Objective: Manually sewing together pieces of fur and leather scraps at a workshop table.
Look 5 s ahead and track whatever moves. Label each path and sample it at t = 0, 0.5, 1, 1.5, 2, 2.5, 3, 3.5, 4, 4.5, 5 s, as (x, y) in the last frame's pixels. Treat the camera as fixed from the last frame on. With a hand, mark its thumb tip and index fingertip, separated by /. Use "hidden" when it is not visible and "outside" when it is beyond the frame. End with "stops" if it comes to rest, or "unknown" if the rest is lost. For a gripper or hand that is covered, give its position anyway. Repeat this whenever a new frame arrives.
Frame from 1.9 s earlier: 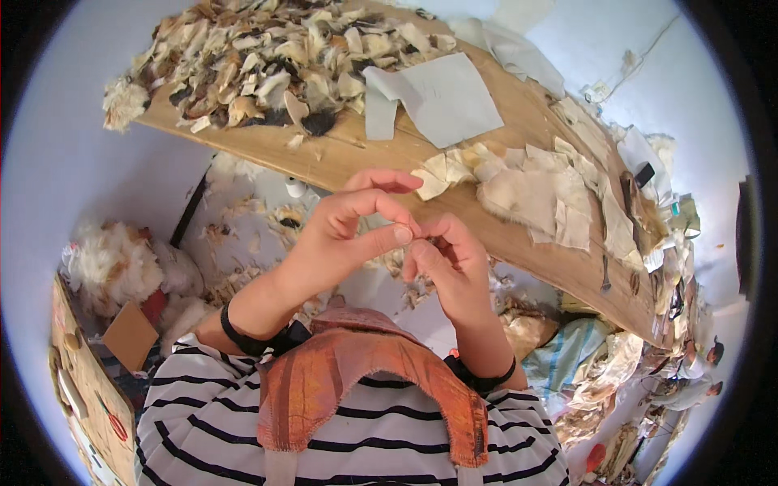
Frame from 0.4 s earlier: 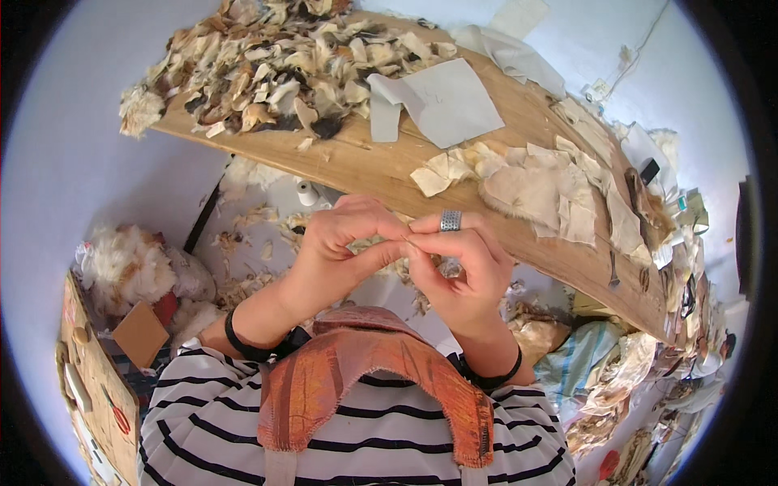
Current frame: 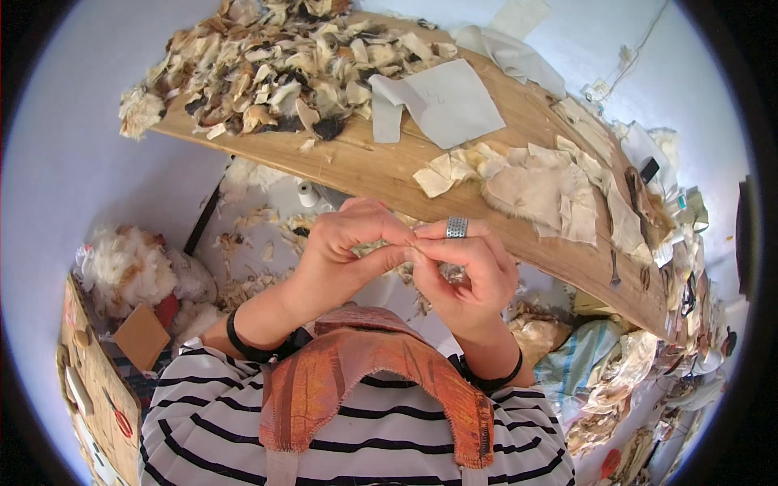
needle with white thread: (411, 245) (410, 241) (414, 235) (416, 230) (421, 233) (421, 228) (420, 226) (425, 236) (428, 242) stops
left hand: (410, 255)/(411, 248) (411, 254)/(416, 243) (414, 248)/(421, 238) (417, 245)/(424, 234) (423, 245)/(432, 236) (406, 233)/(410, 221) (411, 230)/(409, 225) (421, 247)/(426, 239) (426, 254)/(427, 247) (423, 257)/(425, 249) (422, 256)/(421, 250)
right hand: (415, 247)/(427, 243) (418, 243)/(426, 238) (421, 237)/(430, 231) (424, 233)/(433, 226) (428, 233)/(437, 228) (421, 236)/(426, 232) (428, 235)/(434, 226) (427, 238)/(439, 234) (434, 246)/(445, 241) (431, 249)/(445, 243) (427, 251)/(440, 243)

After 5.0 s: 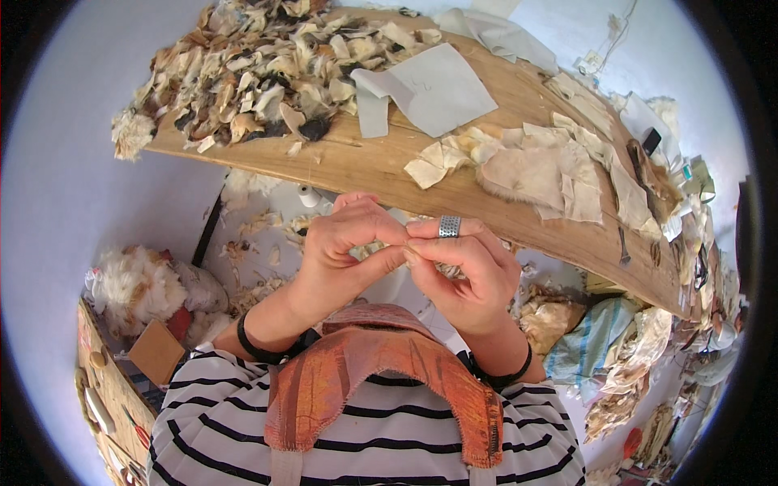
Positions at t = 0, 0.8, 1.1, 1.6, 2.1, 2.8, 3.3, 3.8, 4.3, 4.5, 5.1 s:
needle with white thread: (406, 245) (403, 242) (402, 242) (218, 165) (522, 283) (525, 247) (435, 209) (457, 236) (600, 223) (601, 238) (603, 237)
cream patchwork hide panel: (525, 169) (525, 169) (525, 169) (525, 169) (525, 169) (525, 169) (525, 169) (525, 169) (525, 169) (525, 169) (557, 172)
left hand: (407, 255)/(405, 249) (400, 251)/(403, 243) (396, 249)/(402, 241) (201, 179)/(207, 167) (500, 309)/(496, 309) (429, 202)/(423, 200) (348, 125)/(357, 135) (380, 119)/(382, 125) (552, 187)/(557, 182) (551, 181)/(547, 175) (547, 204)/(560, 202)
right hand: (411, 250)/(420, 242) (408, 244)/(417, 238) (408, 240)/(415, 232) (673, 271)/(673, 267) (503, 308)/(514, 285) (694, 363)/(690, 369) (641, 367)/(642, 368) (628, 384)/(625, 384) (607, 245)/(606, 238) (560, 214)/(563, 209) (566, 223)/(568, 221)

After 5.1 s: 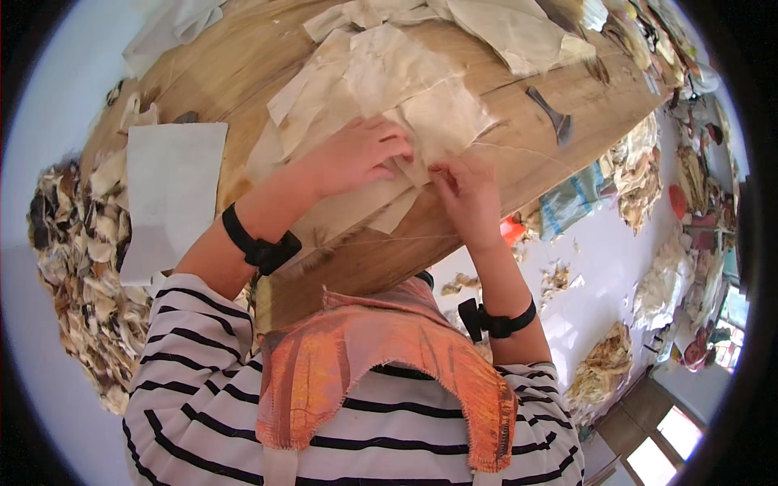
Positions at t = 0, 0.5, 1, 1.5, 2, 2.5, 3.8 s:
needle with white thread: (511, 148) (509, 154) (503, 158) (500, 165) (501, 168) (504, 169) (493, 168)
left hand: (390, 177)/(405, 158) (380, 139)/(391, 121) (381, 171)/(397, 153) (384, 175)/(398, 163) (385, 175)/(399, 157) (392, 162)/(396, 153) (384, 156)/(390, 149)
right hand: (437, 176)/(439, 168) (421, 181)/(424, 173) (400, 186)/(419, 170) (403, 189)/(418, 182) (404, 186)/(422, 173) (410, 168)/(413, 166) (401, 173)/(393, 159)

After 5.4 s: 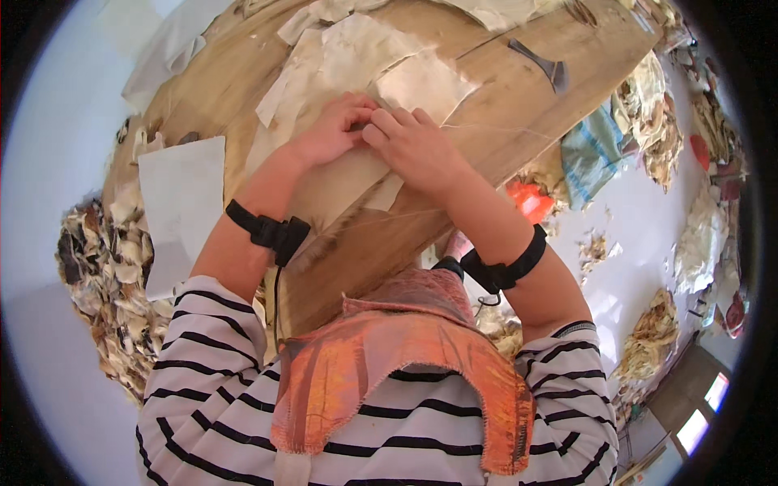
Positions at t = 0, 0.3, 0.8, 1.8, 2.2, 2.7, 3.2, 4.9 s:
needle with white thread: (484, 128) (437, 133) (511, 148) (431, 173) (389, 235) (357, 294) (383, 234) (409, 203)
left hand: (369, 140)/(379, 124) (368, 137)/(376, 120) (382, 142)/(378, 136) (381, 141)/(379, 135) (383, 144)/(385, 135) (384, 145)/(385, 138) (387, 145)/(389, 139) (390, 144)/(385, 140)
right hand: (387, 148)/(378, 139) (344, 161)/(329, 148) unknown

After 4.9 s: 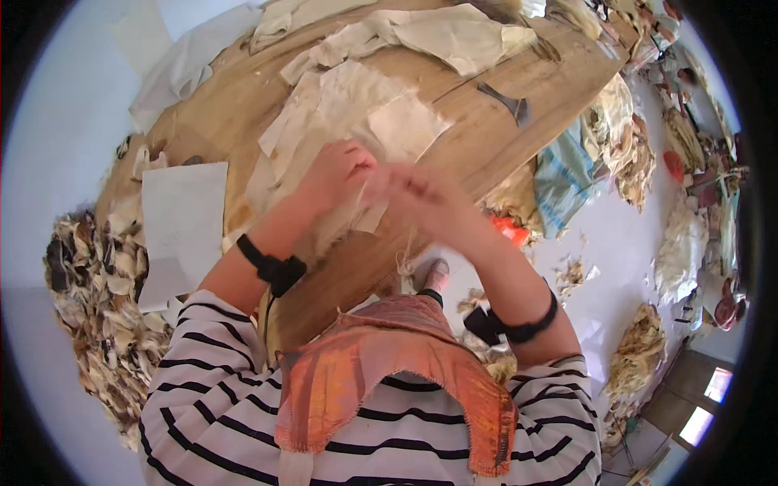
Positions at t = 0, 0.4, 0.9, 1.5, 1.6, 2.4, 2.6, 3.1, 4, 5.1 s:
needle with white thread: (391, 219) (384, 248) (471, 235) hidden hidden hidden hidden hidden hidden hidden
cream patchwork hide panel: (338, 148) (338, 149) (339, 147) (348, 122) stops
large cream pelt with brown fur: (446, 35) (446, 35) (446, 35) (446, 35) (446, 35) (440, 46) (433, 49) (410, 18) (368, 151) (308, 58)
left hand: (375, 176)/(370, 173) (369, 173)/(365, 170) (358, 192)/(355, 195) (472, 174)/(478, 170) (457, 130)/(457, 125) (356, 42)/(349, 46) (359, 35)/(347, 37) (306, 9)/(272, 0) (269, 201)/(248, 181) (191, 133)/(179, 129)
right hand: (393, 205)/(384, 212) (399, 269)/(401, 266) (490, 239)/(502, 258) (580, 75)/(575, 60) (624, 63)/(622, 56) (520, 3)/outside (484, 38)/(476, 25) outside (398, 74)/(389, 57) outside

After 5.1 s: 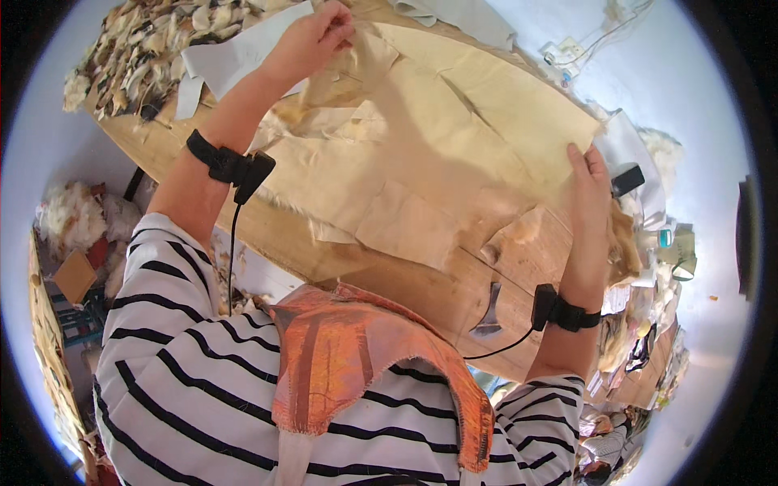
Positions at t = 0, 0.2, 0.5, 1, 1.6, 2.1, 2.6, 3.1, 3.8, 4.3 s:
cream patchwork hide panel: (346, 182) (346, 182) (362, 186) (337, 188) (374, 193) stops
large cream pelt with brown fur: (468, 115) (465, 121) (440, 125) (440, 125) (440, 125) (440, 125) (440, 125) (440, 125) (440, 125) (422, 106)
tapered cream stitched hide: (524, 94) (524, 94) (524, 94) (524, 94) (553, 129) (518, 249) (472, 251) (461, 256) (434, 266) (436, 258)
left hand: (351, 38)/(352, 24) (348, 77)/(357, 44) (270, 179)/(296, 139) (208, 153)/(218, 127) (355, 106)/(385, 74) (479, 193)/(503, 193) (351, 113)/(372, 99) (366, 188)/(394, 182) (342, 193)/(367, 181) (359, 89)/(374, 73)
right hand: (571, 148)/(570, 137) (556, 152)/(567, 137) (439, 252)/(436, 224) (541, 161)/(541, 151) (592, 188)/(594, 182) (503, 321)/(507, 312) (517, 349)/(520, 343) (523, 349)/(525, 345) (525, 232)/(527, 228) (486, 153)/(488, 144)

